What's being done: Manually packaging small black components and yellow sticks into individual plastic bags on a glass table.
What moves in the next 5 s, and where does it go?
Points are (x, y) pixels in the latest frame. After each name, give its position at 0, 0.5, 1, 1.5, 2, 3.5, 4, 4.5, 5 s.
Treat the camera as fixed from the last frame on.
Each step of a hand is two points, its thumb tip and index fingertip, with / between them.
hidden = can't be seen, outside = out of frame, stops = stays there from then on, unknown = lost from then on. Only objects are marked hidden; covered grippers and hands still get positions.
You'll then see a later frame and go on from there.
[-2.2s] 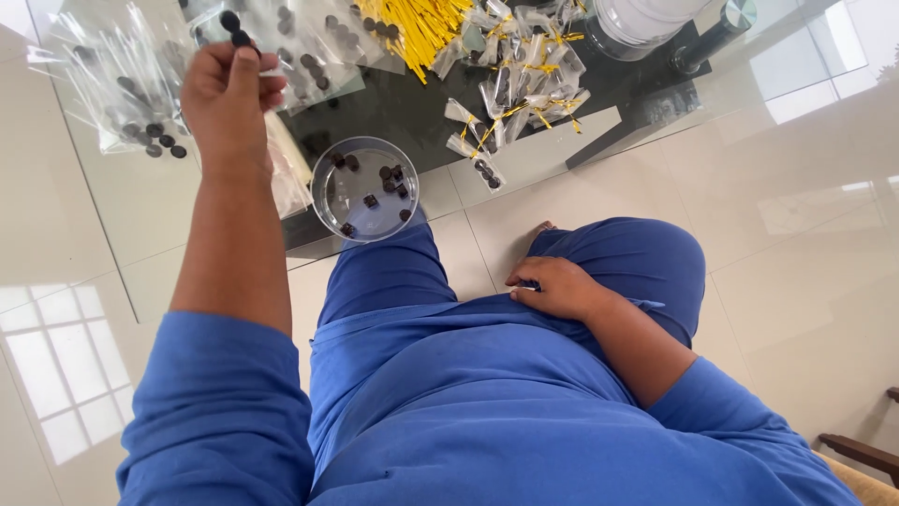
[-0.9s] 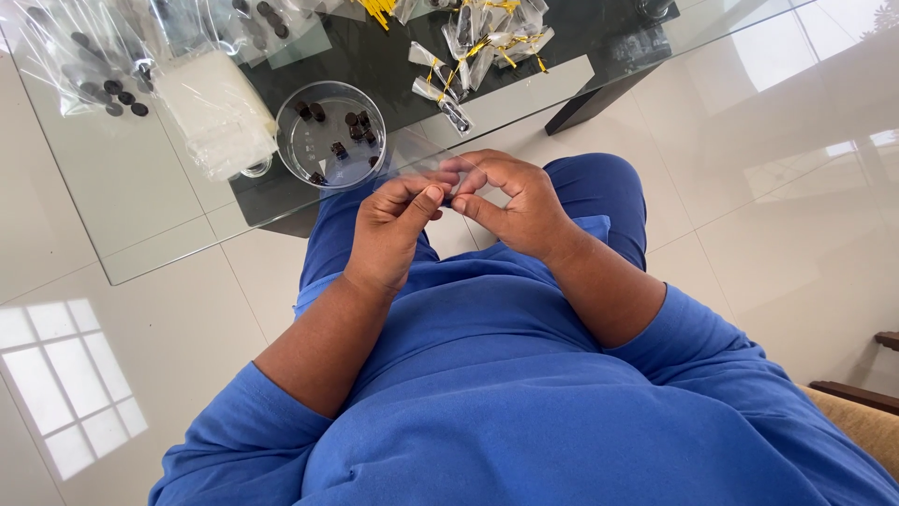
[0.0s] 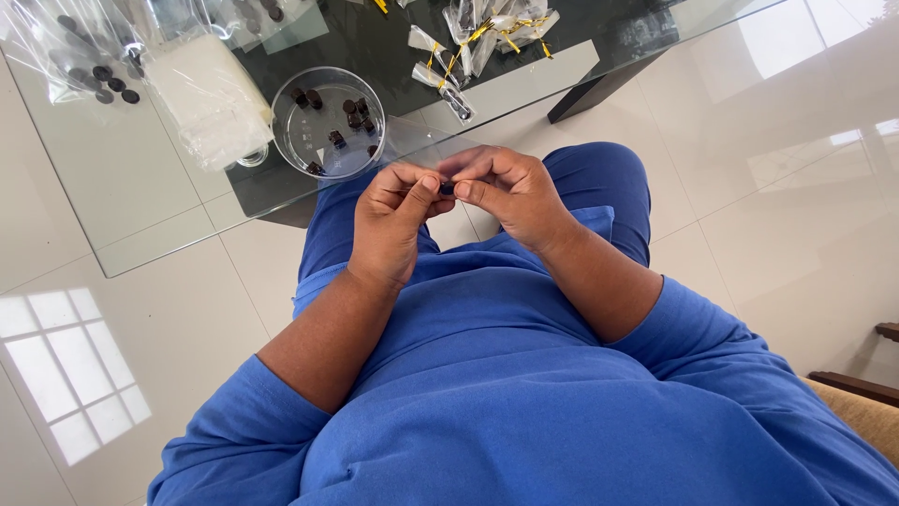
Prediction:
left hand: (432, 176)/(435, 177) (445, 185)/(443, 182) (445, 185)/(443, 173) (425, 174)/(430, 165) (447, 184)/(439, 176) (430, 181)/(429, 174) (453, 194)/(444, 171) (443, 186)/(441, 178) (435, 184)/(435, 180)
right hand: (453, 188)/(457, 182) (453, 191)/(455, 185) (459, 179)/(460, 169) (444, 202)/(442, 178) (460, 183)/(449, 182) (449, 195)/(438, 183) (467, 184)/(453, 186) stops

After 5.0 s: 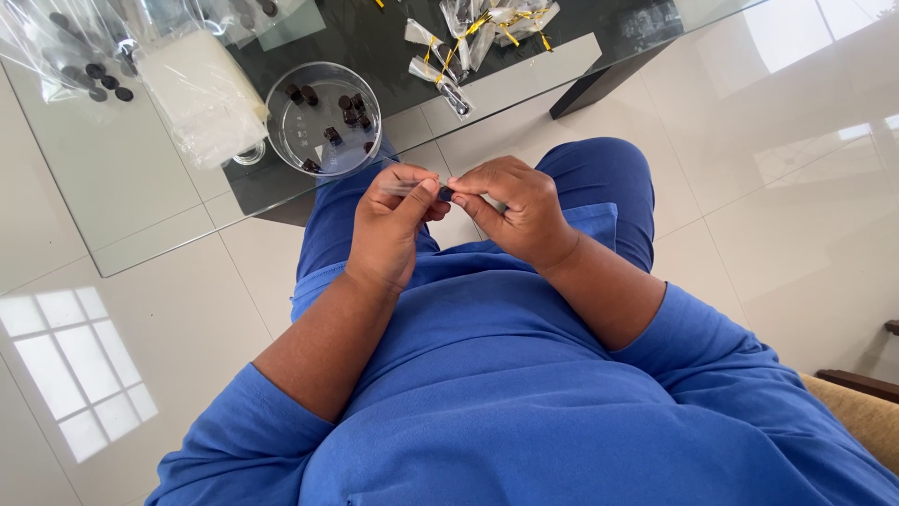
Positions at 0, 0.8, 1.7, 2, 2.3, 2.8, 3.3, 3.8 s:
small clear bag of black pieces: (440, 191) (427, 177) (460, 209) (466, 219) (465, 198) (462, 194) (455, 198) (458, 222)
left hand: (433, 182)/(433, 178) (407, 169)/(418, 182) (457, 203)/(466, 185) (460, 216)/(459, 209) (460, 200)/(458, 189) (450, 206)/(458, 191) (446, 191)/(449, 192) (454, 214)/(451, 217)
right hand: (456, 189)/(451, 184) (445, 206)/(437, 192) (470, 198)/(445, 169) (464, 228)/(451, 213) (458, 199)/(462, 193) (463, 187)/(462, 192) (456, 198)/(462, 195) (459, 221)/(462, 221)

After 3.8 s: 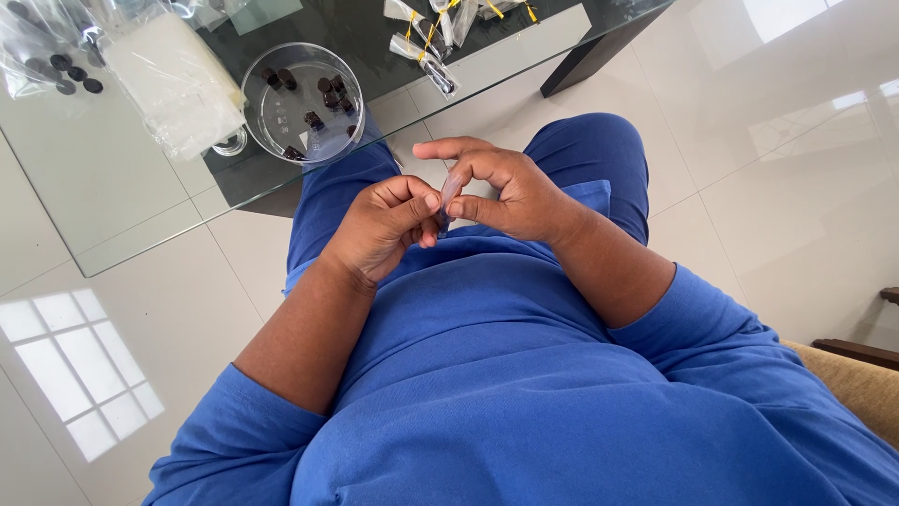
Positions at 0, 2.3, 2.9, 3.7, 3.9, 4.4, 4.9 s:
small clear bag of black pieces: (445, 205) (420, 199) (422, 199) (417, 182) (423, 185) (436, 184) (435, 190)
gold twist tie: hidden hidden (377, 3) (409, 160) (406, 183) (417, 170) (413, 185)
gold twist tie: hidden hidden (355, 8) (391, 52) stops
left hand: (441, 197)/(438, 200) (422, 197)/(427, 204) (422, 196)/(426, 202) (412, 174)/(421, 175) (425, 181)/(430, 176) (435, 187)/(432, 184) (425, 180)/(432, 181)
right hand: (445, 204)/(448, 204) outside (388, 31)/(399, 42) (440, 166)/(450, 166) (437, 184)/(448, 185) stops

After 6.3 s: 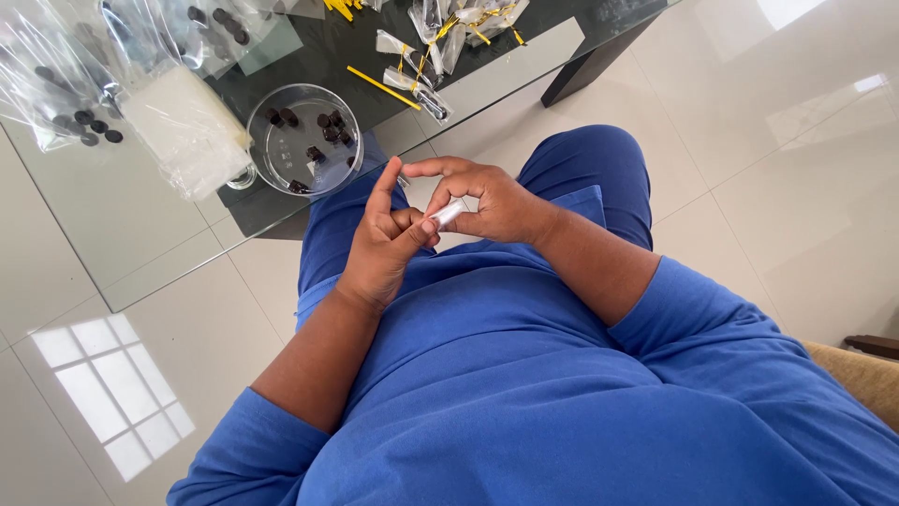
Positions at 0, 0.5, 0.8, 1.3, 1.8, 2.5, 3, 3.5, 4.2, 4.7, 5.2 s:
small clear bag of black pieces: (435, 222) (437, 200) (419, 212) (419, 221) (412, 206) (406, 211) (401, 219) (402, 210) (396, 209) (403, 200) (408, 195)
gold twist tie: (430, 222) (426, 220) (424, 218) (427, 205) (420, 216) (419, 212) (411, 220) (402, 210) (397, 215) (407, 209) (413, 200)
left hand: (436, 224)/(398, 164) (402, 197)/(425, 226) (434, 224)/(425, 199) (416, 211)/(413, 201) (399, 206)/(413, 184) (414, 216)/(413, 194) (378, 209)/(373, 174) (345, 203)/(418, 224) (344, 210)/(417, 202) (360, 215)/(427, 214) (350, 206)/(421, 207)
right hand: (429, 227)/(424, 217) (431, 194)/(436, 197) (419, 211)/(426, 213) (420, 210)/(424, 214) (421, 202)/(428, 212) (416, 200)/(421, 207) (410, 206)/(416, 211) (402, 203)/(406, 209) (399, 208)/(403, 215) (407, 199)/(410, 207) (411, 193)/(414, 198)

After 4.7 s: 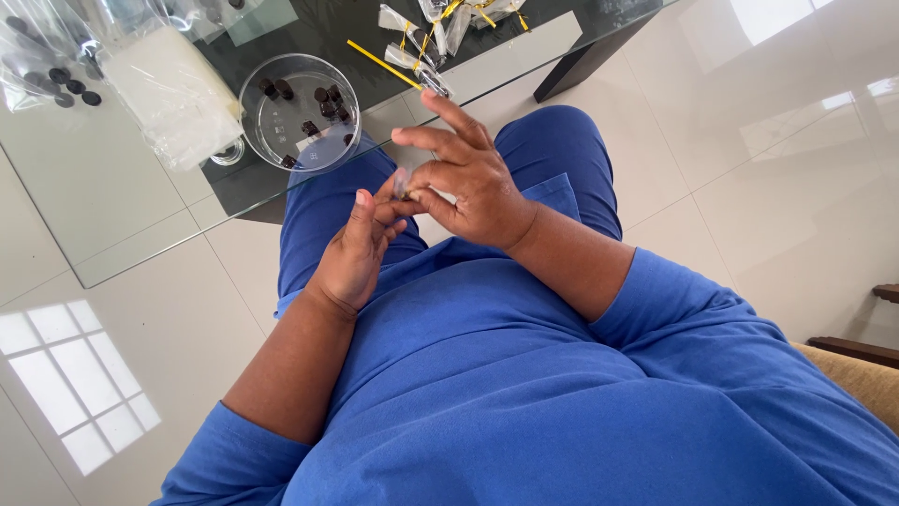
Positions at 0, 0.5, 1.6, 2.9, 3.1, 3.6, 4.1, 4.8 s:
small clear bag of black pieces: hidden hidden hidden outside outside outside outside (378, 137)
left hand: (358, 199)/(425, 202) (348, 189)/(420, 193) (376, 198)/(414, 189) outside outside outside (272, 32)/(245, 7) (362, 124)/(370, 140)

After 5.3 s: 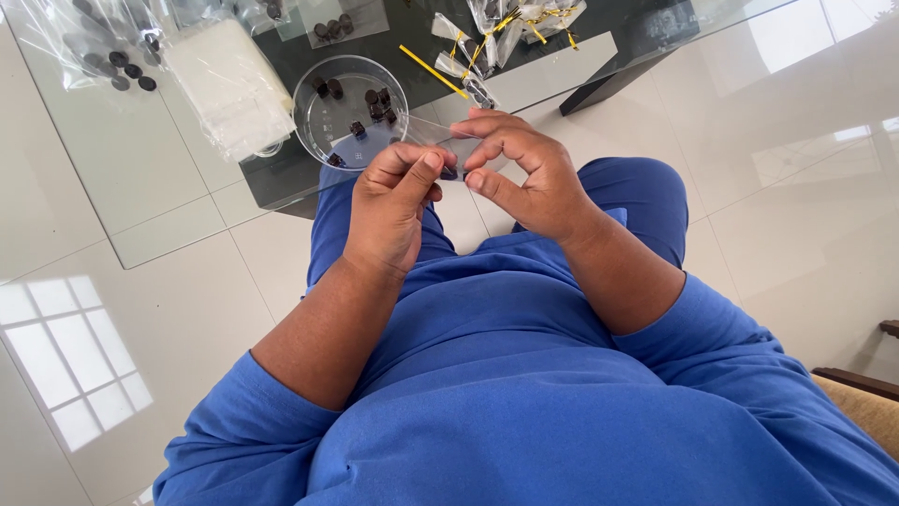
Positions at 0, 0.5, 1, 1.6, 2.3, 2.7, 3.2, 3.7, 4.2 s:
small clear bag of black pieces: (444, 157) (460, 160) (461, 164) (464, 178) (466, 181) (454, 184) (461, 182) (462, 184) (445, 185)
left hand: (439, 151)/(440, 156) (455, 157)/(456, 163) (454, 164)/(456, 166) (461, 181)/(455, 169) (456, 179)/(456, 170) (445, 176)/(446, 172) (456, 181)/(452, 171) (462, 187)/(456, 176) (443, 179)/(443, 169)
right hand: (463, 174)/(469, 171) (478, 175)/(483, 173) (476, 180)/(479, 176) (476, 184)/(473, 173) (480, 183)/(474, 170) (464, 199)/(466, 175) (474, 190)/(465, 185) (473, 191)/(466, 178) (463, 208)/(462, 181)

